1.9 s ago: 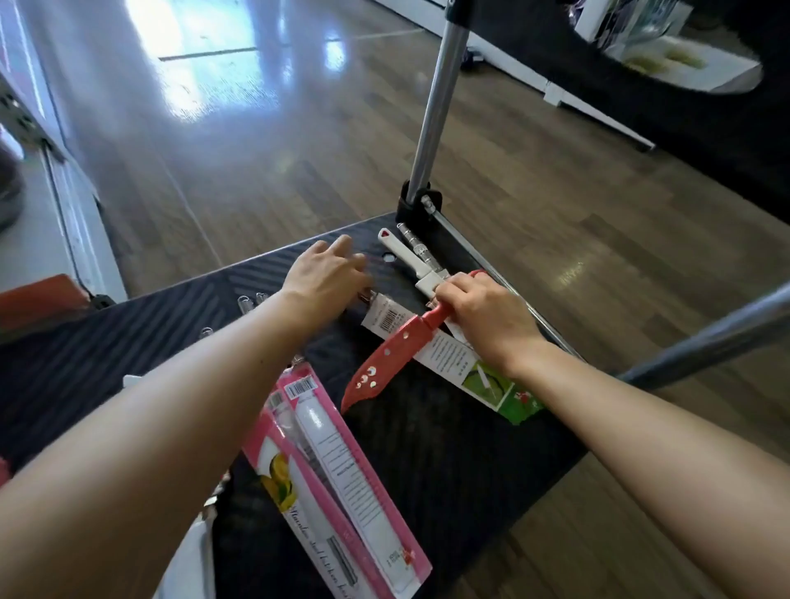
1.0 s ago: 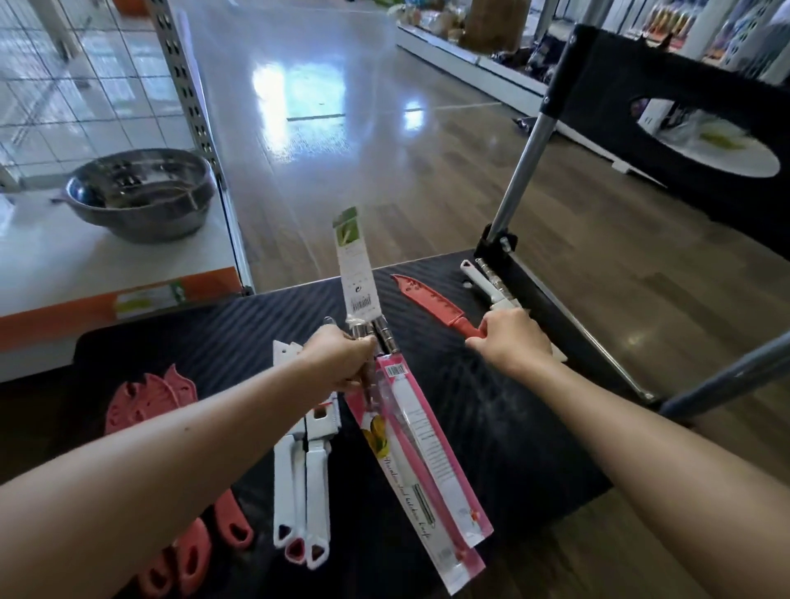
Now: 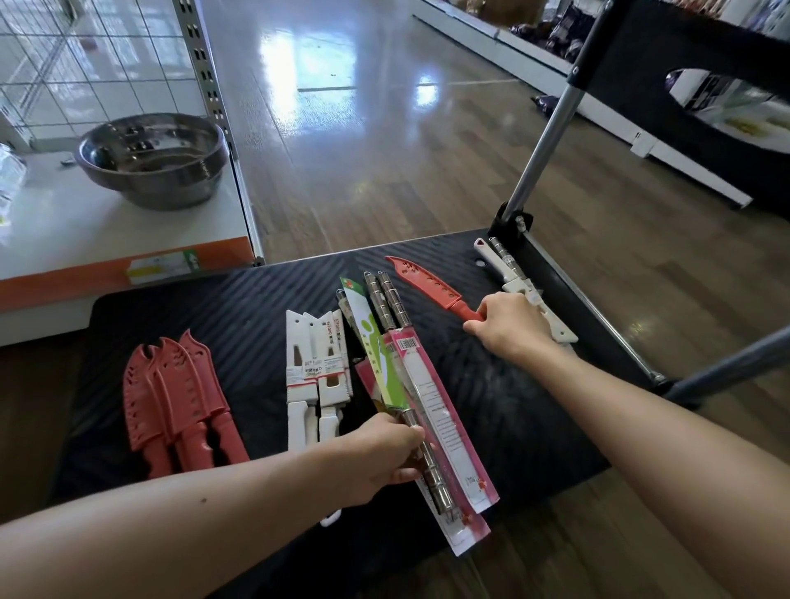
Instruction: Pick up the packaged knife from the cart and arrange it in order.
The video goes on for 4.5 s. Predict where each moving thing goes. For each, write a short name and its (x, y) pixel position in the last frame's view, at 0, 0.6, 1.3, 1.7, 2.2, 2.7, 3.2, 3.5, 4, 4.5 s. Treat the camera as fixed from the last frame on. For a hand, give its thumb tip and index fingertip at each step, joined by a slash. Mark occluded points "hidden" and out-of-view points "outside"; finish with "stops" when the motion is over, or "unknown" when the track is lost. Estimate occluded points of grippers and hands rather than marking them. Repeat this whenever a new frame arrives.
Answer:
knife in green and white packaging: (393, 385) (393, 386) (389, 389) (378, 294) (402, 293) (427, 314) (498, 355) (509, 360) stops
red knife with sheath: (449, 300) (438, 307) (439, 309) (467, 282) (511, 301) (491, 307) (527, 322) (527, 327) (499, 307) (255, 340)
left hand: (424, 426)/(442, 429) (430, 431)/(444, 436) (430, 421)/(427, 425) (385, 357)/(380, 346) (328, 256)/(342, 246) (360, 261)/(392, 258) (459, 293)/(474, 286) (474, 299)/(488, 293) (429, 283)/(439, 265) (188, 247)/(197, 230)
right hand: (465, 316)/(479, 319) (452, 323)/(468, 323) (452, 324)/(466, 327) (475, 303)/(485, 306) (514, 321)/(530, 325) (498, 327)/(509, 336) (530, 345)/(541, 354) (530, 349)/(541, 357) (504, 327)/(514, 333) (261, 366)/(279, 384)

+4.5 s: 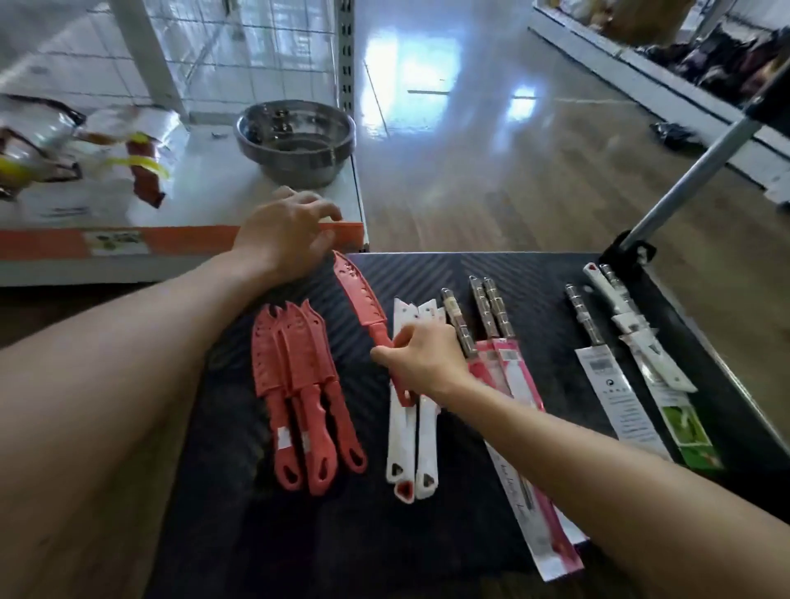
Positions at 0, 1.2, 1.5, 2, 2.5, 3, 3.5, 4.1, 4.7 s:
white knife with sheath: (636, 329) (636, 329) (626, 312) (606, 301) (599, 308) (542, 326) (481, 352) (423, 378) (415, 399)
left hand: (334, 224)/(340, 211) (514, 321)/(527, 303) (560, 318)/(568, 303) (527, 274)/(529, 265) (517, 270)/(521, 261) (471, 271)/(475, 271) (424, 276)/(429, 272) (399, 295)/(403, 296) (380, 306)/(389, 292)
right hand: (375, 347)/(388, 366) (551, 354)/(560, 357) (630, 321)/(636, 325) (606, 295)/(616, 292) (597, 302)/(608, 305) (527, 282)/(527, 290) (456, 313)/(458, 315) (424, 383)/(413, 379) (417, 402)/(407, 413)

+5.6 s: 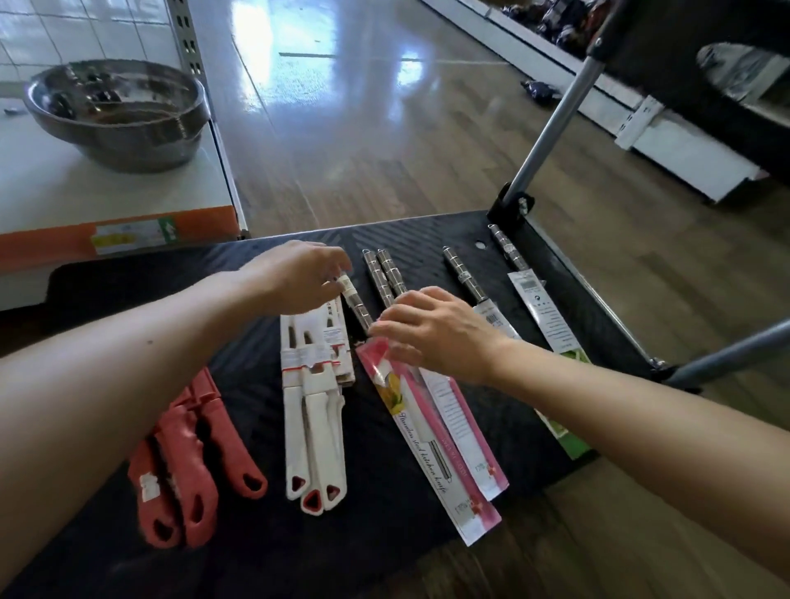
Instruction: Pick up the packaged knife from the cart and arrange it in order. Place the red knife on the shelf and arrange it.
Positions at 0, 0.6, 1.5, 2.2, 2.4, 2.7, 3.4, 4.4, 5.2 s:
knife in green and white packaging: (547, 316) (550, 324) (549, 336) (515, 358) (518, 365) (500, 327) stops
bunch of red knives: (183, 420) (183, 420) (183, 420) (183, 420) (183, 420) (183, 420) (183, 420) (192, 414) (206, 398)
left hand: (345, 280)/(353, 268) (453, 270)/(457, 261) (421, 270)/(431, 262) (394, 297)/(408, 283) (367, 287)/(379, 276) (289, 309)/(307, 299) (79, 359)/(73, 355) (184, 406)/(119, 373) (177, 379)/(168, 371)
right hand: (384, 352)/(376, 337) (520, 267)/(529, 267) (508, 278)/(509, 278) (481, 298)/(476, 291) (462, 297)/(455, 285) (391, 310)/(385, 312) (185, 348)/(197, 347) (148, 400)/(171, 377) (151, 368)/(168, 372)

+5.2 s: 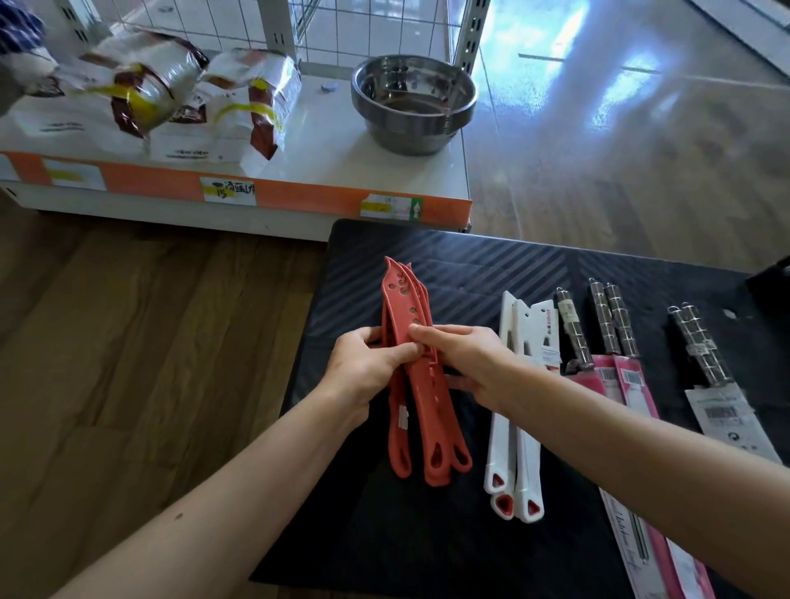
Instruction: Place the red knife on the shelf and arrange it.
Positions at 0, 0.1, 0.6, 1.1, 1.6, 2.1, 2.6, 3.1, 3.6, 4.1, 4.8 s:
bunch of red knives: (417, 364) (421, 357) (434, 278) hidden hidden hidden hidden hidden hidden hidden hidden
left hand: (423, 345)/(410, 333) (425, 338)/(414, 328) (435, 254)/(418, 254) unknown
right hand: (406, 328)/(406, 334) (407, 321)/(409, 327) (425, 242)/(423, 256) unknown

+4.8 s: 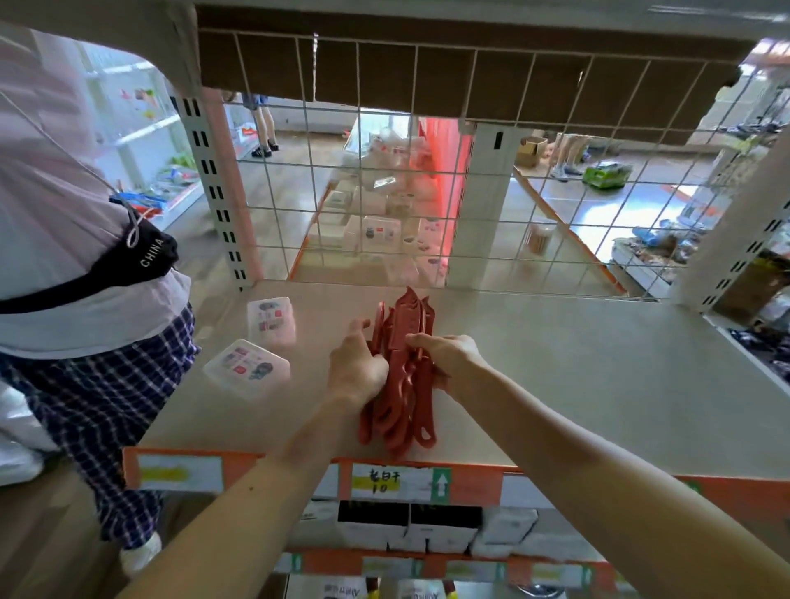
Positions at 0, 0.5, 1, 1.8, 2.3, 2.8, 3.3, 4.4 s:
left hand: (382, 353)/(371, 320) (375, 352)/(368, 340) (396, 353)/(378, 346) (413, 343)/(417, 316) (397, 353)/(396, 347) (397, 356)/(394, 348) (388, 356)/(372, 350) (408, 368)/(391, 348)
right hand: (396, 340)/(405, 348) (406, 341)/(411, 346) (416, 342)/(421, 350) (432, 338)/(431, 345) (418, 350)/(422, 353) (415, 355)/(422, 357) (408, 353)/(415, 354) (435, 357)/(436, 356)

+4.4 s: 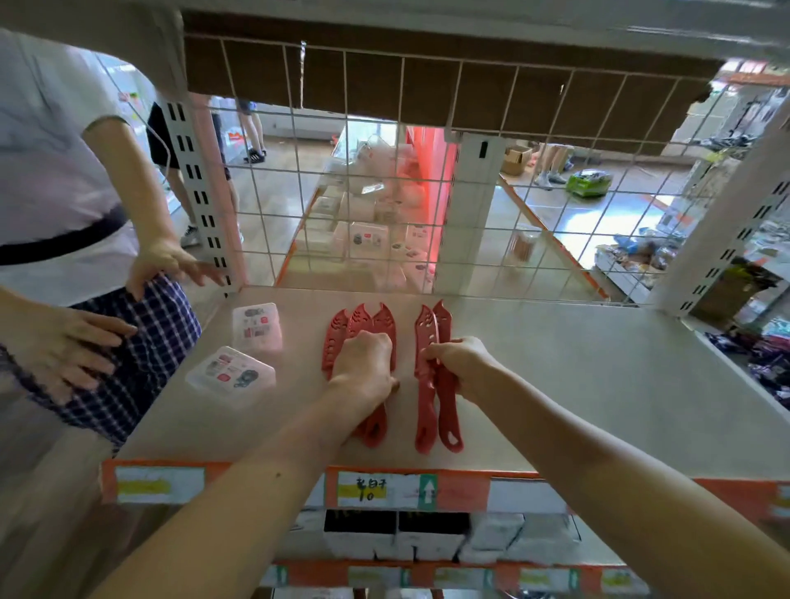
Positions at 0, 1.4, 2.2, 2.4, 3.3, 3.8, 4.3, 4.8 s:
bunch of red knives: (389, 371) (388, 367) (374, 361) (365, 362) (363, 361) (345, 357) (291, 353) (270, 354)
left hand: (396, 373)/(379, 354) (421, 388)/(405, 352) (387, 368)/(369, 357) (377, 359)/(363, 352) (373, 358)/(369, 323) (357, 358)/(353, 320) (302, 354)/(298, 319) (280, 355)/(277, 319)
right hand: (422, 363)/(424, 362) (404, 354)/(406, 352) (427, 353)/(422, 352) (424, 353)/(420, 352) (391, 350)/(391, 352) (366, 354)/(372, 363) (312, 351)/(321, 354) (293, 354)/(308, 353)

